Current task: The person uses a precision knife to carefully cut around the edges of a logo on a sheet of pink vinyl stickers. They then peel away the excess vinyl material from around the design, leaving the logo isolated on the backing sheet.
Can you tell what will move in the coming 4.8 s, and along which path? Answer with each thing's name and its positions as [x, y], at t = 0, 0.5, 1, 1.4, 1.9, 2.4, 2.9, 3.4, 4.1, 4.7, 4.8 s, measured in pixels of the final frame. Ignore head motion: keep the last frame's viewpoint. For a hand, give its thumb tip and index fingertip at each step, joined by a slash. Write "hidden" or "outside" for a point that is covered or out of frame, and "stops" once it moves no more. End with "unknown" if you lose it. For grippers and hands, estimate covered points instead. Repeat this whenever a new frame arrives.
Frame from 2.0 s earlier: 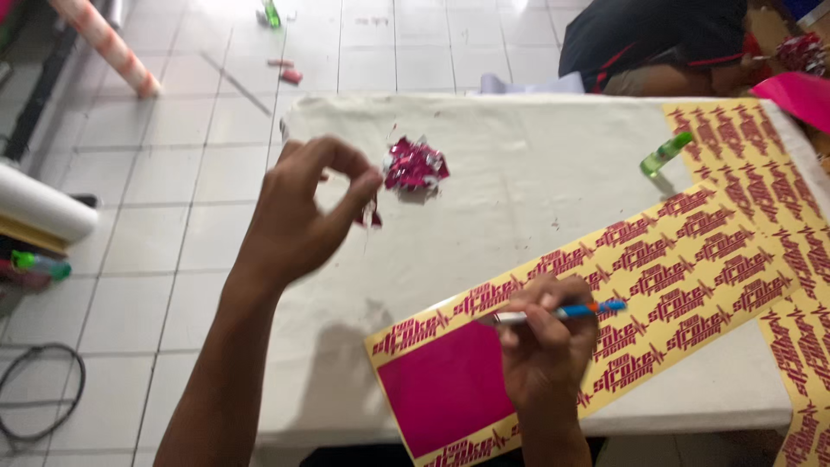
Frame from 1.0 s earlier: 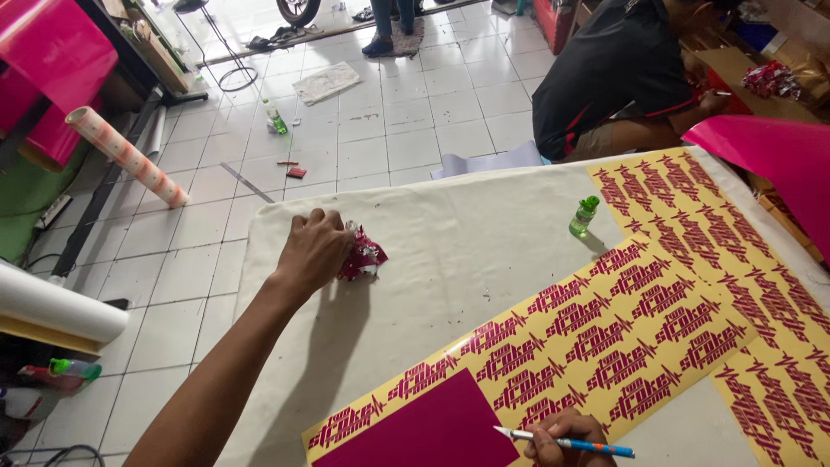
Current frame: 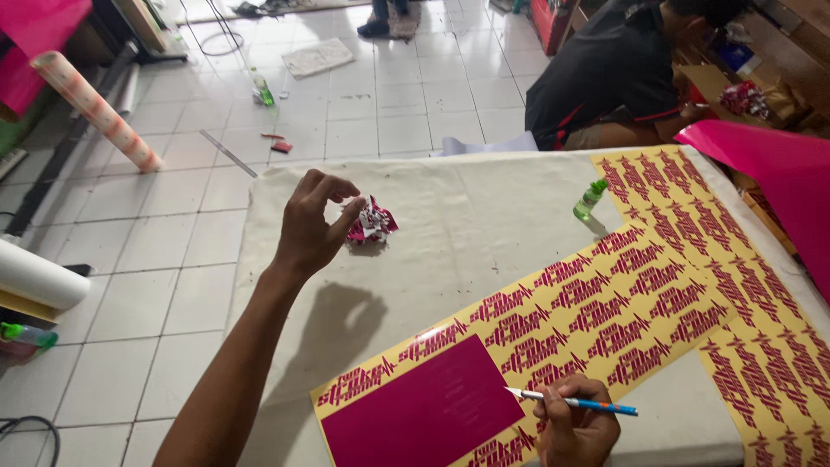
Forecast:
blue precision knife: [572, 401] [572, 402] [573, 398] [576, 397] [573, 395] [580, 398] [550, 325] [559, 341] [520, 304] [500, 299] [500, 298]
yellow sticker sheet with solid pink vinyl patch: [532, 344] [532, 344] [532, 344] [532, 344] [532, 344] [532, 344] [504, 358] [498, 365] stops
crumpled ball of pink vinyl scraps: [368, 222] [328, 252] stops
left hand: [360, 200]/[353, 197] [357, 222]/[343, 218] [349, 206]/[336, 208] [376, 204]/[355, 209] [379, 204]/[362, 199] [367, 209]/[381, 193] outside/[454, 398] [429, 413]/[413, 329] [447, 396]/[435, 326] [466, 395]/[457, 346] [466, 393]/[457, 346]
right hand: [549, 386]/[560, 395] [551, 392]/[566, 399] [553, 387]/[564, 392] [555, 386]/[569, 391] [553, 382]/[563, 392] [556, 386]/[572, 392] [531, 332]/[536, 328] [543, 345]/[548, 339] [497, 311]/[504, 305] [479, 307]/[487, 304] [480, 306]/[487, 304]

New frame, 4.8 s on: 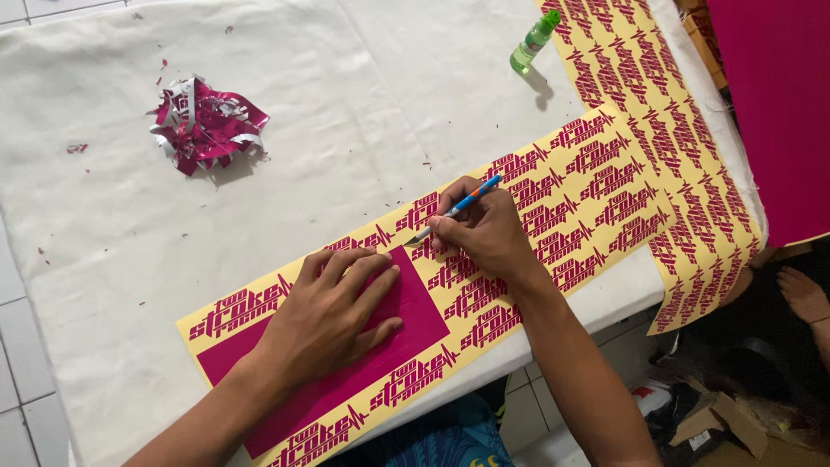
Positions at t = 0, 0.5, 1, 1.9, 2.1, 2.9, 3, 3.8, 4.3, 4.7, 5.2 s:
blue precision knife: [454, 210] [453, 212] [449, 217] [461, 204] [472, 195] [477, 195] [477, 195] [476, 197] [473, 202] stops
pink vinyl strip with white underside: hidden hidden [400, 252] [404, 256] [404, 255] [402, 254] [403, 254] [400, 256] [394, 261] [390, 268] [382, 269]
left hand: [403, 322]/[395, 268] [405, 321]/[398, 267] [448, 348]/[418, 269] [449, 349]/[420, 265] [448, 337]/[415, 258] [418, 310]/[412, 267] [420, 311]/[415, 265] [418, 316]/[410, 269] [410, 320]/[400, 273] [405, 335]/[390, 281] [395, 337]/[382, 289]
right hand: [428, 218]/[436, 216] [427, 223]/[437, 219] [426, 229]/[433, 223] [437, 212]/[446, 208] [451, 199]/[460, 199] [453, 199]/[462, 198] [453, 199]/[462, 197] [452, 201]/[462, 199] [450, 209]/[459, 203] stops

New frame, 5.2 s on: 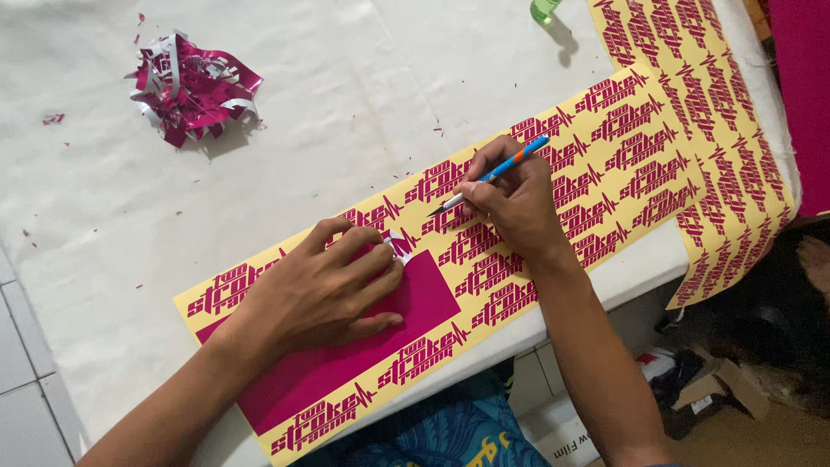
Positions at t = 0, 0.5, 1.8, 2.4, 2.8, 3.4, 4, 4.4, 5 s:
blue precision knife: [489, 176] [482, 190] [458, 203] [456, 203] [456, 203] [453, 200] [458, 193] [461, 212] [453, 220]
pink vinyl strip with white underside: [393, 246] [394, 252] [386, 255] [382, 255] [381, 254] [381, 254] [377, 255] stops
left hand: [408, 318]/[393, 268] [401, 328]/[389, 279] [396, 330]/[372, 283] [394, 340]/[368, 283] [394, 345]/[370, 280] [392, 346]/[368, 279] [391, 345]/[365, 282] [390, 349]/[366, 282] [387, 355]/[359, 286]
right hand: [460, 184]/[472, 178] [453, 203]/[463, 192] [427, 213]/[439, 209] [424, 215]/[437, 212] [426, 213]/[437, 210] [422, 214]/[434, 211] [433, 200]/[444, 197] [430, 216]/[446, 215] [425, 220]/[440, 219]

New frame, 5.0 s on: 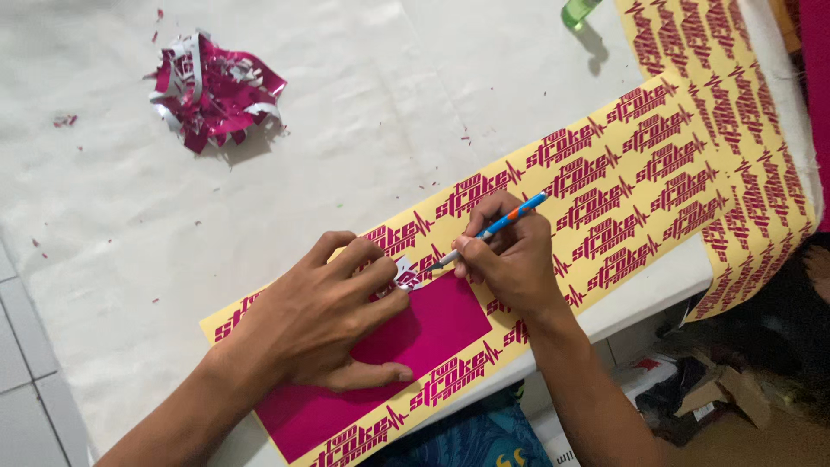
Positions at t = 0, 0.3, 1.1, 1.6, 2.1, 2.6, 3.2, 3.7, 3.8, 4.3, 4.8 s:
blue precision knife: [485, 233] [484, 232] [481, 234] [483, 221] [485, 219] [436, 219] [507, 212] [491, 206] [486, 208] [461, 224] [469, 224]
pink vinyl strip with white underside: [406, 272] [399, 274] [394, 277] [393, 275] [387, 274] [389, 273] [388, 277] [390, 275] [390, 279] [382, 288] [376, 287]
left hand: [420, 377]/[389, 302] [417, 378]/[381, 301] [413, 372]/[371, 299] [410, 377]/[372, 297] [406, 378]/[359, 298] [407, 378]/[359, 300] [404, 385]/[357, 302] [407, 399]/[363, 301] [412, 407]/[365, 308] [402, 395]/[354, 307] [362, 383]/[345, 310]
right hand: [456, 233]/[471, 232] [453, 234]/[468, 234] [448, 240]/[462, 235] [450, 223]/[466, 222] [461, 220]/[451, 208] [402, 243]/[407, 221] [487, 209]/[472, 192] [464, 213]/[475, 207] [459, 216]/[469, 211] [438, 237]/[445, 227] [439, 234]/[452, 228]

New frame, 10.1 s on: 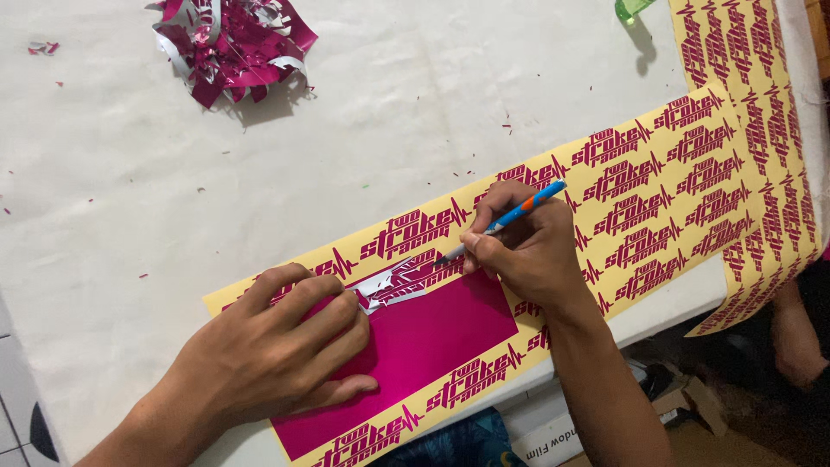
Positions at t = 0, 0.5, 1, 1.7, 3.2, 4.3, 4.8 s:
blue precision knife: [501, 224] [500, 222] [495, 224] [484, 244] stops
pink vinyl strip with white underside: [389, 284] [390, 285] [390, 287] [384, 290] [374, 293] stops
left hand: [388, 384]/[356, 318] [389, 384]/[355, 322] [388, 385]/[353, 325] [385, 387]/[350, 332] [375, 412]/[333, 331] [378, 409]/[330, 330] [376, 405]/[328, 330]
right hand: [462, 232]/[477, 230] [463, 229]/[478, 230] [461, 232]/[475, 233] [446, 252]/[463, 250] [453, 249]/[472, 250] [452, 253]/[470, 254] [451, 256]/[467, 254]

